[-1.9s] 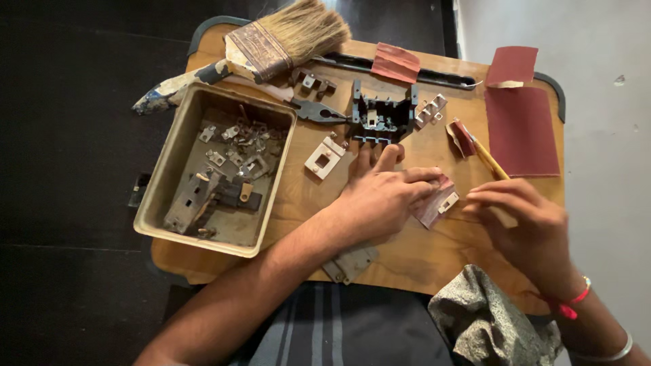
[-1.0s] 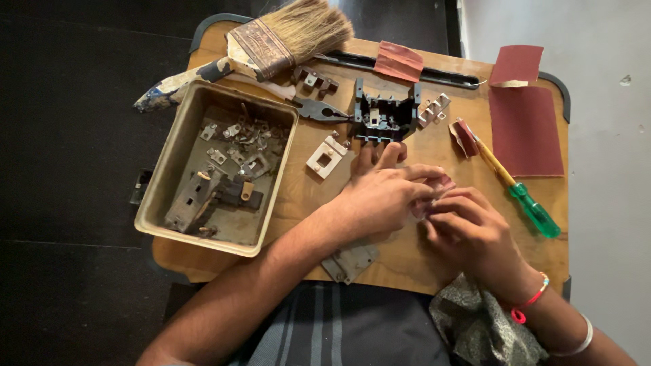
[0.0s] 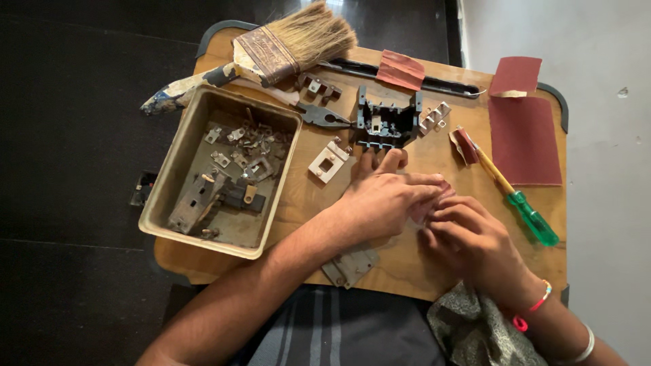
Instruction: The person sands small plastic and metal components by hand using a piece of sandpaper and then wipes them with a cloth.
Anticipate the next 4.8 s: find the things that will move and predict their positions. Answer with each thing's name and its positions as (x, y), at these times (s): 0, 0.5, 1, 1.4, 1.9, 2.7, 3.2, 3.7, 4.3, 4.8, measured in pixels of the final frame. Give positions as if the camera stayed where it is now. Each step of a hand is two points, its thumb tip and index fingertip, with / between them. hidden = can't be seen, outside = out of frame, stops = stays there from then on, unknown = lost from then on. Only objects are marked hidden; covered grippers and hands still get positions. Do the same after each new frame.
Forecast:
left hand: (399, 208)/(437, 197) (397, 202)/(438, 199) (410, 209)/(429, 207) (396, 213)/(426, 207) (394, 208)/(431, 198) (396, 213)/(422, 206) (395, 214)/(427, 209) (389, 212)/(425, 205) stops
right hand: (427, 236)/(431, 226) (417, 242)/(425, 237) (418, 229)/(426, 225) (434, 220)/(439, 213) (431, 217)/(439, 214) (418, 238)/(426, 233) (419, 241)/(426, 235) (427, 250)/(430, 241) (434, 234)/(435, 227) (464, 212)/(469, 207)

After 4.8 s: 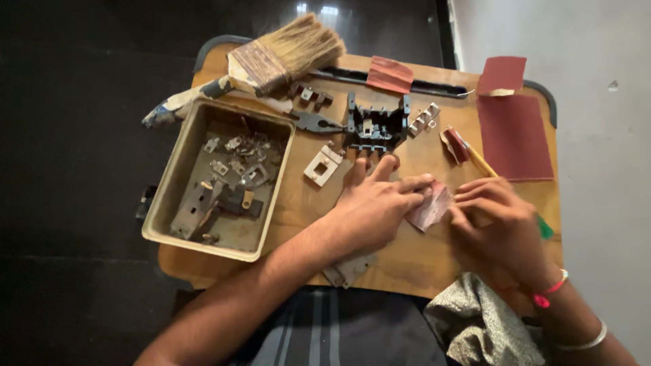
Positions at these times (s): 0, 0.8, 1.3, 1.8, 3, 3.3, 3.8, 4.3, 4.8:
worn red sandpaper piece with whitish streaks: (429, 205) (430, 190) (430, 190) (430, 190) (425, 213) (421, 214) (421, 214) (429, 219) (425, 219)
left hand: (387, 215)/(420, 202) (441, 214)/(439, 206) (434, 217)/(430, 213) (442, 233)/(435, 225) (402, 218)/(406, 210) (398, 214)/(405, 210) (391, 215)/(400, 214) (400, 212)/(410, 208) (396, 212)/(408, 203)
right hand: (454, 209)/(458, 204) (491, 203)/(477, 204) (479, 211)/(472, 200) (464, 218)/(455, 213) (434, 207)/(429, 193) (440, 226)/(433, 212) (443, 229)/(435, 213) (450, 222)/(439, 211) (451, 226)/(438, 213)

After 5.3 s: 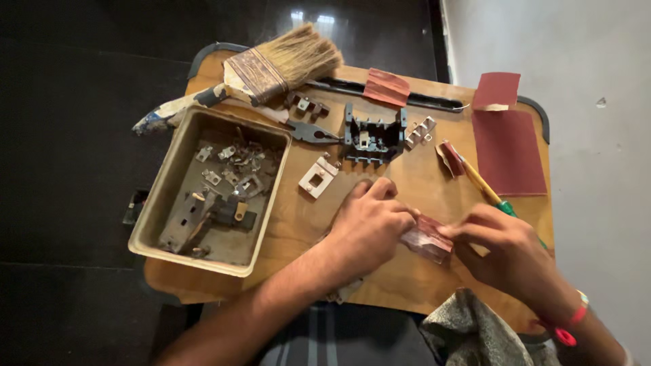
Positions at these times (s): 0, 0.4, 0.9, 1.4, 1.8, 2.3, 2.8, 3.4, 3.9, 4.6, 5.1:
small flat beige slotted plate: hidden (496, 253) (487, 254) (468, 233) (474, 238) (456, 231) (463, 245) hidden hidden hidden (502, 256)
left hand: (397, 229)/(410, 223) (396, 228)/(409, 220) (398, 231)/(408, 227) (396, 231)/(408, 228) (415, 230)/(428, 221) (406, 237)/(409, 233) (398, 236)/(401, 237) (398, 237)/(402, 234) (400, 233)/(404, 232) (407, 238)/(408, 236) (409, 235)/(411, 232)
right hand: (453, 244)/(444, 232) (464, 245)/(461, 240) (461, 250)/(450, 238) (482, 243)/(475, 235) (486, 243)/(474, 229) (467, 236)/(462, 219) (436, 241)/(436, 231) (439, 246)/(436, 235) (470, 242)/(469, 234) (439, 247)/(439, 236) (473, 252)/(475, 243)

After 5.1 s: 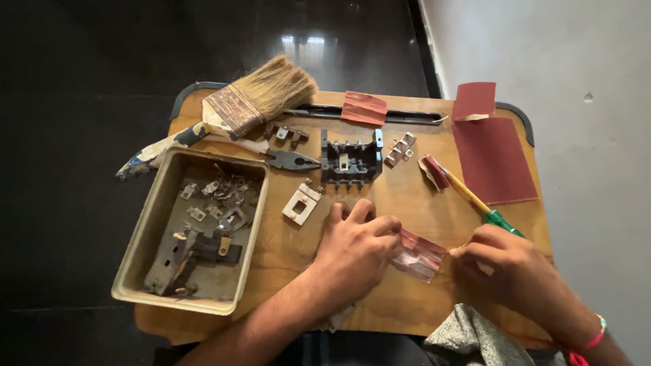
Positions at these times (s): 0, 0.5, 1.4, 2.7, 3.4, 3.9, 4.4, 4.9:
worn red sandpaper piece with whitish streaks: (418, 255) (417, 265) (412, 254) (421, 257) (414, 255) (409, 258) (418, 249) (420, 273)
small flat beige slotted plate: (484, 267) hidden hidden hidden (459, 249) (456, 250) (451, 249) (433, 246)
left hand: (391, 253)/(394, 250) (396, 257)/(391, 253) (398, 265)/(396, 260) (395, 258)/(397, 253) (391, 252)/(400, 242) (398, 252)/(396, 229) (410, 251)/(408, 231) (423, 253)/(422, 241)
right hand: (457, 265)/(457, 256) (435, 278)/(433, 267) (425, 270)/(429, 261) (459, 271)/(464, 267) (469, 253)/(453, 233) (462, 250)/(450, 227) (452, 259)/(495, 236) (453, 261)/(484, 221)

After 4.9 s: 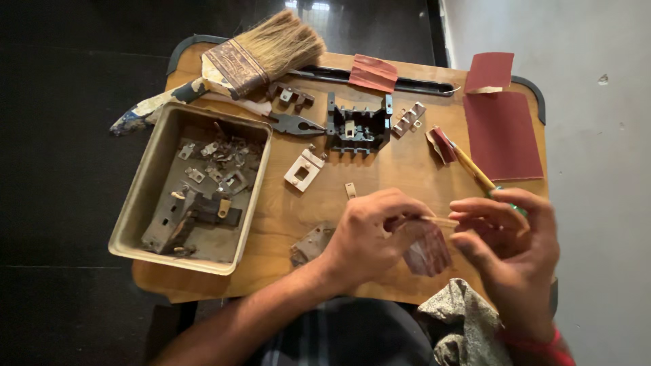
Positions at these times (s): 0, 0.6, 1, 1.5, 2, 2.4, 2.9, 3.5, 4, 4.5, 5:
worn red sandpaper piece with whitish streaks: (424, 247) (419, 192) (424, 184) (433, 192) (427, 219) (497, 179) (435, 202) (448, 216) (455, 219) (477, 212) (477, 212)
small flat beige slotted plate: (439, 221) (422, 177) (425, 170) (429, 178) (426, 184) (411, 187) hidden hidden (422, 242) (433, 219) hidden
left hand: (428, 227)/(429, 215) (407, 181)/(405, 171) (411, 176)/(411, 165) (419, 182)/(416, 174) (418, 195)/(418, 186) (408, 195)/(410, 182) (426, 220)/(429, 204) (424, 228)/(446, 208) (424, 225)/(421, 246) (433, 221)/(434, 208) (437, 236)/(439, 220)
right hand: (459, 237)/(495, 197) (471, 232)/(465, 178) (463, 218)/(493, 178) (461, 231)/(496, 158) (453, 223)/(438, 207) (506, 215)/(506, 207) (431, 229)/(444, 223) (440, 241)/(439, 177) (435, 236)/(426, 221) (465, 218)/(447, 215) (466, 206)/(472, 206)

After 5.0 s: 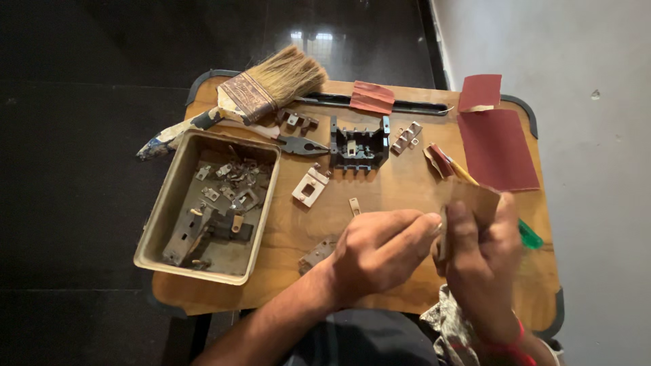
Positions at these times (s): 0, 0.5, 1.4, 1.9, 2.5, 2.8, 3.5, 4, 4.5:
worn red sandpaper piece with whitish streaks: (469, 211) (461, 214) (455, 215) (452, 215) (460, 210) (456, 205) (475, 224) (490, 219) (460, 222)
small flat beige slotted plate: hidden hidden hidden (427, 218) (427, 215) (434, 222) (451, 241) (448, 226) (437, 225)
left hand: (432, 234)/(432, 219) (423, 220)/(430, 207) (422, 228)/(431, 213) (422, 221)/(423, 207) (421, 218)/(424, 211) (424, 222)/(426, 212) (421, 241)/(446, 225) (440, 238)/(440, 223) (428, 234)/(431, 217)
right hand: (459, 206)/(464, 206) (452, 203)/(460, 208) (450, 209)/(465, 220) (443, 209)/(453, 217) (456, 211)/(441, 205) (449, 200)/(430, 218) (469, 220)/(446, 227) (476, 214)/(469, 210) (452, 209)/(469, 216)

